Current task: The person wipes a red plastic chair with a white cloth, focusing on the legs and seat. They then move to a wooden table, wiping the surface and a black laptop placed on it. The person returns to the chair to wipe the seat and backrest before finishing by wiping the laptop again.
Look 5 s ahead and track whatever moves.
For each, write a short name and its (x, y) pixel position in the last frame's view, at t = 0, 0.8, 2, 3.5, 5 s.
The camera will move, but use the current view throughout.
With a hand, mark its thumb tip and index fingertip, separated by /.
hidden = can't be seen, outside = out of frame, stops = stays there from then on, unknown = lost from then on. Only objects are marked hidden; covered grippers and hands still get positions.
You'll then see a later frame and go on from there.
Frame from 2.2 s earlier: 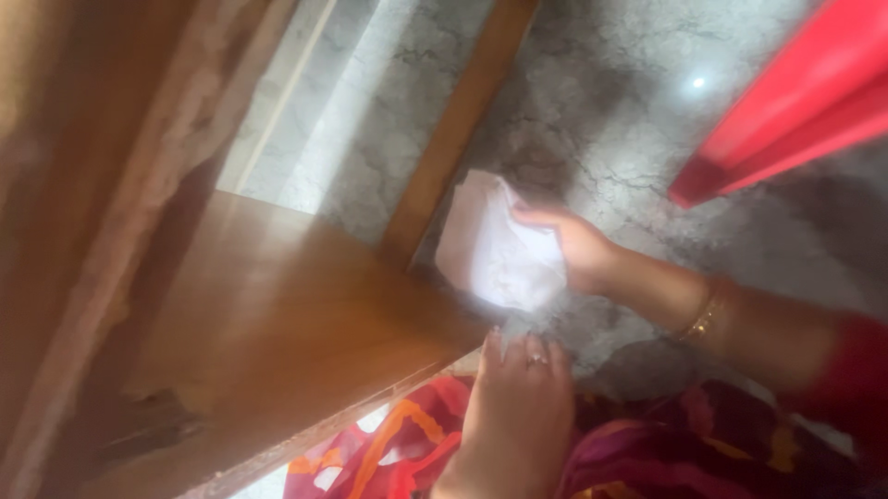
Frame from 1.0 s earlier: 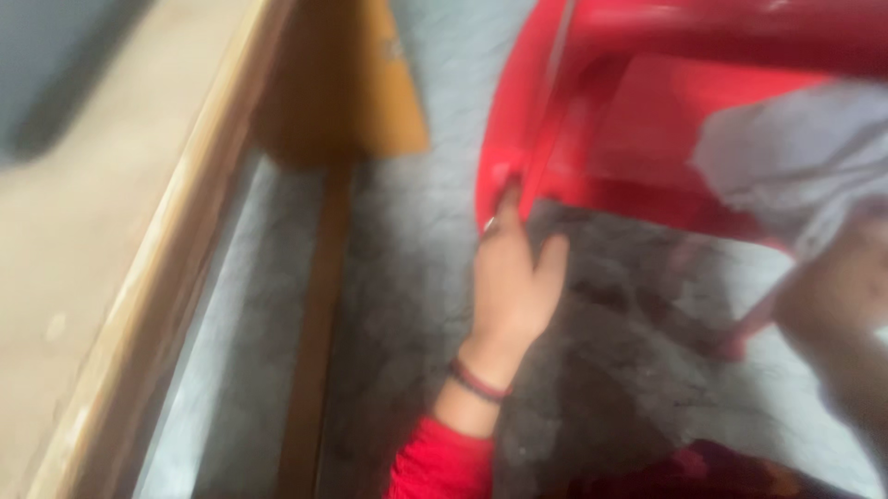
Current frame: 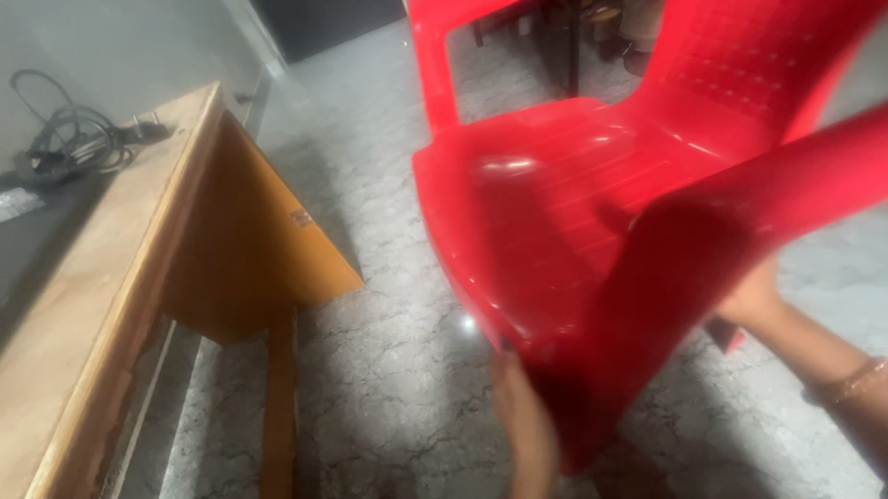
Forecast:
white cloth: (727, 262) (824, 202) (706, 232) (526, 202) (505, 214)
red plastic chair: (590, 208) (565, 177) (591, 192) (609, 224) (617, 226)
left hand: (505, 353)/(507, 338) (406, 230)/(362, 230) (400, 178)/(374, 170) (521, 317)/(445, 292) (530, 317)/(458, 296)
right hand: (675, 278)/(668, 268) (704, 228)/(709, 197) (725, 254)/(704, 228) (527, 212)/(506, 184) (514, 222)/(482, 197)

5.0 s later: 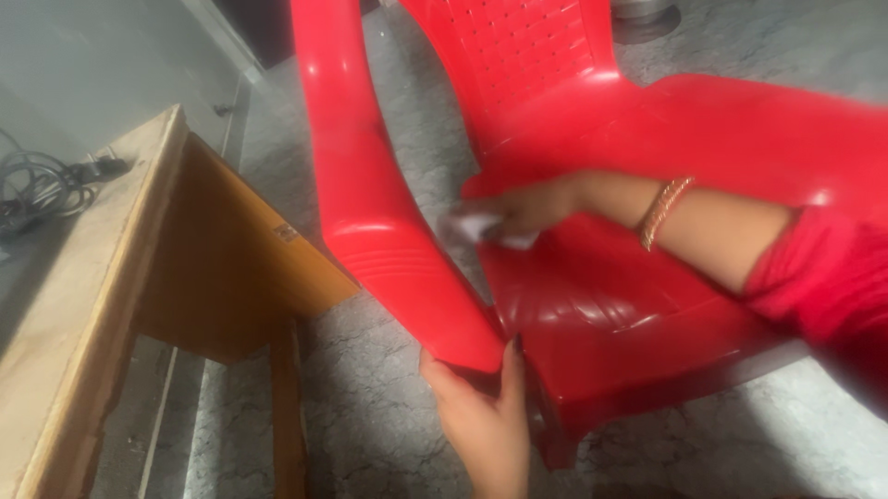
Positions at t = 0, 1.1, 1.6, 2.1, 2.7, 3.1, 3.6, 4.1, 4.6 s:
white cloth: (486, 227) (648, 91) (498, 211) (524, 185) (598, 143) (542, 163) (511, 203) (645, 113) (566, 164)
red plastic chair: (597, 236) (603, 213) (612, 225) stops
left hand: (514, 346)/(439, 331) (515, 351)/(440, 331) (517, 356)/(441, 337) (519, 355)/(444, 337) (613, 302)/(579, 244) (606, 285)/(566, 240) (608, 286)/(579, 258) (611, 288)/(583, 269) (609, 288)/(582, 275)
right hand: (495, 236)/(462, 211) (639, 115)/(652, 102) (515, 221)/(494, 193) (547, 208)/(531, 180) (601, 172)/(602, 157) (565, 184)/(553, 159) (533, 223)/(507, 200) (656, 143)/(660, 133) (590, 180)/(569, 161)

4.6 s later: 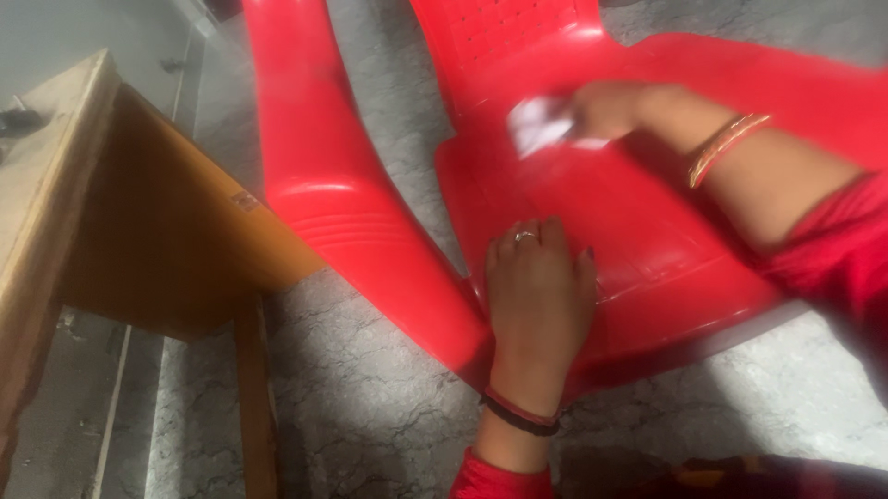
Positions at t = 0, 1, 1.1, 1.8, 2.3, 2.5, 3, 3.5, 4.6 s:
white cloth: (544, 125) (617, 75) (569, 104) (626, 70) (529, 130) (675, 48) (500, 181) (566, 127) (509, 184)
left hand: (586, 253)/(559, 238) (591, 255)/(564, 237) (591, 254)/(564, 234) (597, 256)/(573, 242) (597, 256)/(573, 238) (600, 258)/(575, 238) (601, 257)/(576, 243) (603, 255)/(577, 239) (606, 256)/(580, 246)
right hand: (568, 142)/(547, 122) (636, 102)/(628, 91) (597, 131)/(596, 116) (619, 107)/(633, 87) (548, 159)/(537, 134) (636, 101)/(639, 77) (511, 193)/(496, 184) (566, 146)/(554, 115) (514, 198)/(495, 188)

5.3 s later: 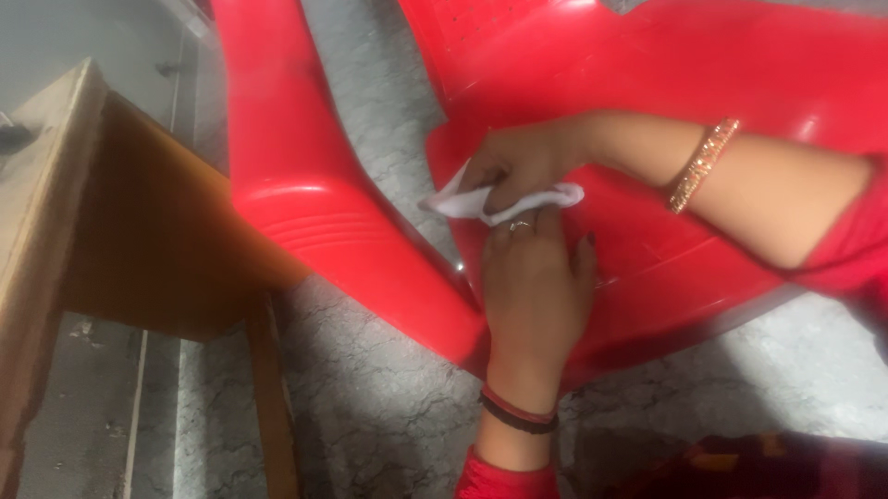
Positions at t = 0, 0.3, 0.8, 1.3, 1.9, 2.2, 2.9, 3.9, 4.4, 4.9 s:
white cloth: (486, 198) (573, 110) (481, 199) (555, 98) (529, 129) (503, 166) (500, 165) (484, 192) (497, 164) (496, 163)
left hand: (587, 241)/(561, 213) (580, 241)/(551, 218) (587, 242)/(558, 215) (586, 241)/(560, 226) (588, 240)/(561, 224) (586, 239)/(561, 230) (587, 241)/(559, 233) (589, 240)/(558, 217) (584, 239)/(557, 222) (583, 241)/(556, 228)
right hand: (500, 211)/(500, 206) (567, 125)/(579, 107) (498, 216)/(488, 212) (555, 119)/(533, 103) (536, 149)/(509, 124) (512, 186)/(486, 166) (506, 184)/(482, 169) (490, 204)/(489, 213) (508, 176)/(483, 165) (502, 178)/(471, 161)

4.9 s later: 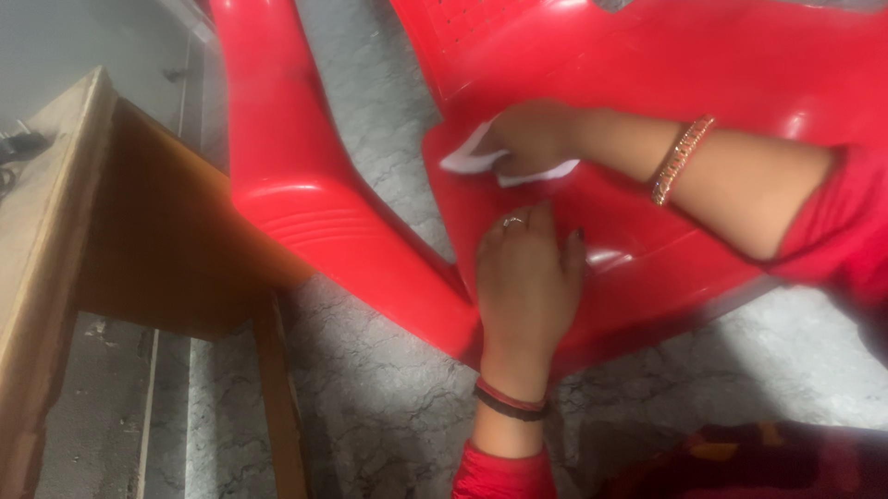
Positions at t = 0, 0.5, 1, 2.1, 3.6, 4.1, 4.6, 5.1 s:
white cloth: (493, 159) (478, 193) (487, 180) (475, 177) (469, 193) (477, 181) (489, 161) (470, 194)
left hand: (576, 234)/(551, 221) (577, 232)/(547, 202) (576, 234)/(549, 223) (572, 228)/(548, 214) (569, 229)/(545, 217) (567, 230)/(545, 228) stops
right hand: (499, 174)/(469, 158) (490, 206)/(496, 215) (503, 194)/(504, 200) (485, 191)/(491, 195) (479, 208)/(471, 206) (490, 193)/(503, 198) (494, 170)/(474, 157) (479, 210)/(472, 205)

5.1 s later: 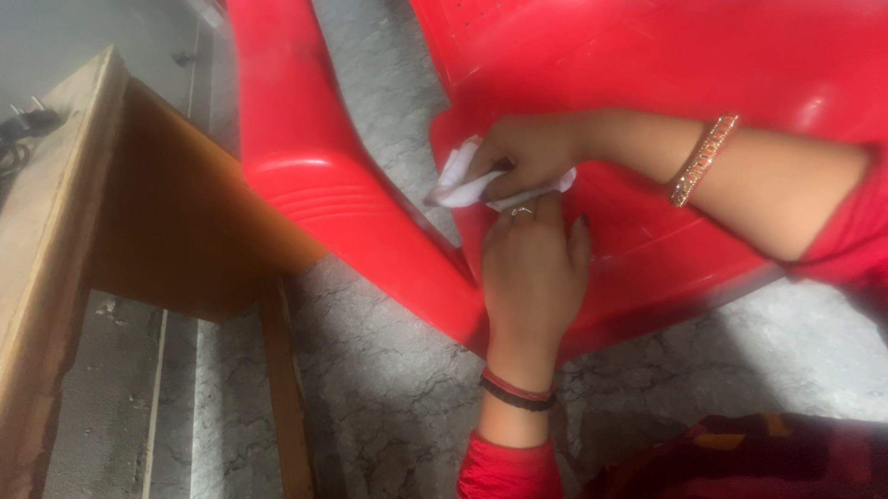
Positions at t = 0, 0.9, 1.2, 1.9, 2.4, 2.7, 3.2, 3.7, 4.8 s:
white cloth: (481, 184) (485, 176) (493, 165) (581, 86) (500, 155) (588, 80) (491, 162) (527, 129) (532, 156)
right hand: (490, 201)/(483, 195) (494, 189)/(496, 189) (502, 174)/(489, 171) (587, 110)/(584, 87) (508, 170)/(492, 157) (592, 99)/(593, 77) (502, 176)/(508, 173) (536, 147)/(517, 125) (524, 168)/(503, 157)

